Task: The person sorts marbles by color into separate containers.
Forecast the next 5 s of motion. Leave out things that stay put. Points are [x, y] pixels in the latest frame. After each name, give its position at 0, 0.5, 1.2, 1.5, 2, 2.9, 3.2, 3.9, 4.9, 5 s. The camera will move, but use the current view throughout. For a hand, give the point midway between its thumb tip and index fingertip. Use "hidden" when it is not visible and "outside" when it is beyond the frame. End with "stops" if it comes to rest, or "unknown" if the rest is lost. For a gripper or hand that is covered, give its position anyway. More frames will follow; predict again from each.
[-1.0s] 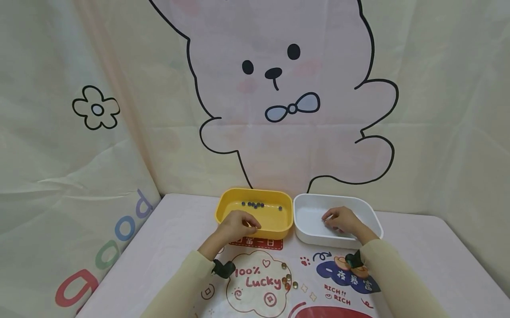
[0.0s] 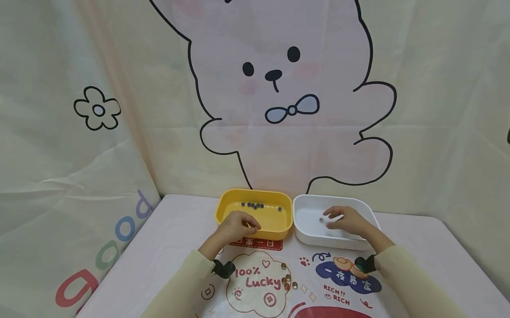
right hand: [329, 222] [329, 225] [326, 232] [321, 240] [307, 258] [296, 283] stops

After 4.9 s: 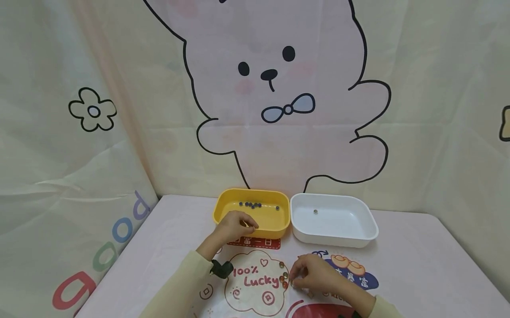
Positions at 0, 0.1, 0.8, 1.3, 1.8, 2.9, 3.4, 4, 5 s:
yellowish glass marble: [292, 284] [292, 283] [295, 267] [301, 253] [306, 234] [316, 214] [316, 212] [320, 214] [325, 217]
right hand: [295, 285] [296, 284] [298, 269] [304, 255] [310, 236] [321, 215] [321, 213] [325, 217] [330, 219]

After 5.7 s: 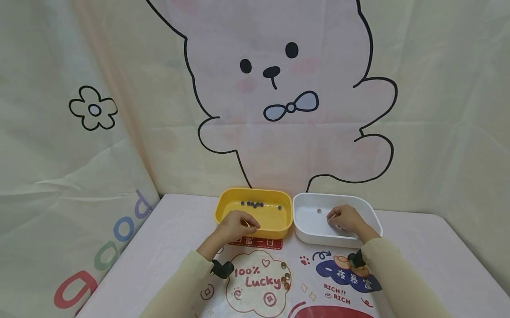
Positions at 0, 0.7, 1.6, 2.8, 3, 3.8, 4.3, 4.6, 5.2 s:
yellowish glass marble: [329, 221] [331, 220] [348, 221] stops
right hand: [334, 222] [336, 221] [339, 219] [322, 232] [317, 236] [299, 249] [292, 258] [289, 262] [285, 266]

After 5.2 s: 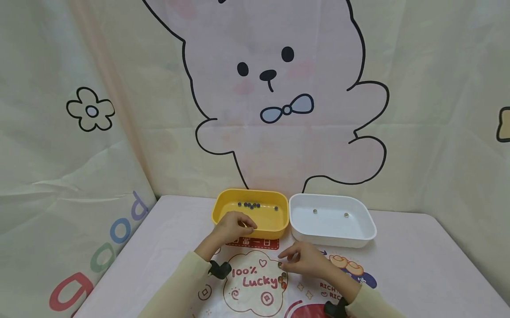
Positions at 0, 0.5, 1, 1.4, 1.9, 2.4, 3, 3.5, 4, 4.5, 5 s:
yellowish glass marble: [280, 265] [280, 265] [280, 264] [279, 264] [280, 265] [282, 263] [286, 255] [292, 248] [298, 241] [305, 235] [310, 228]
right hand: [282, 265] [282, 267] [282, 267] [282, 268] [282, 268] [285, 265] [290, 257] [296, 251] [302, 246] [310, 238] [314, 231]

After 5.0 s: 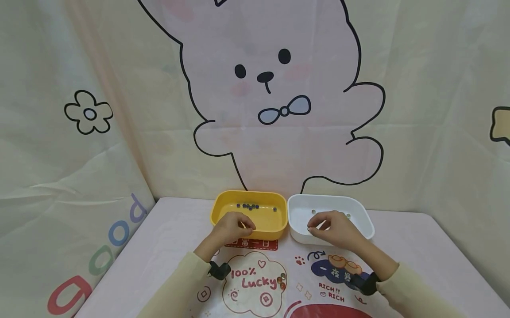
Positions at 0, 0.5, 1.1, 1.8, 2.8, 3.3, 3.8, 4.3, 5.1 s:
yellowish glass marble: [308, 228] [315, 221] [317, 219] [317, 216] [318, 220] [317, 221] [316, 222] [315, 219] [312, 212]
right hand: [313, 231] [320, 225] [322, 222] [321, 217] [322, 221] stops

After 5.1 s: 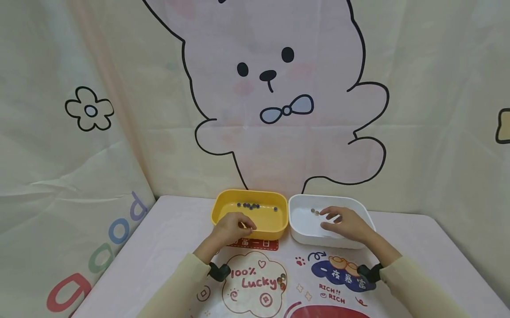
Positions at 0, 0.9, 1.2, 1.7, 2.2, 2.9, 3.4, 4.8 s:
right hand: [325, 222] [315, 233] [311, 237] [302, 248] [293, 258] [285, 273] [285, 278] [286, 280]

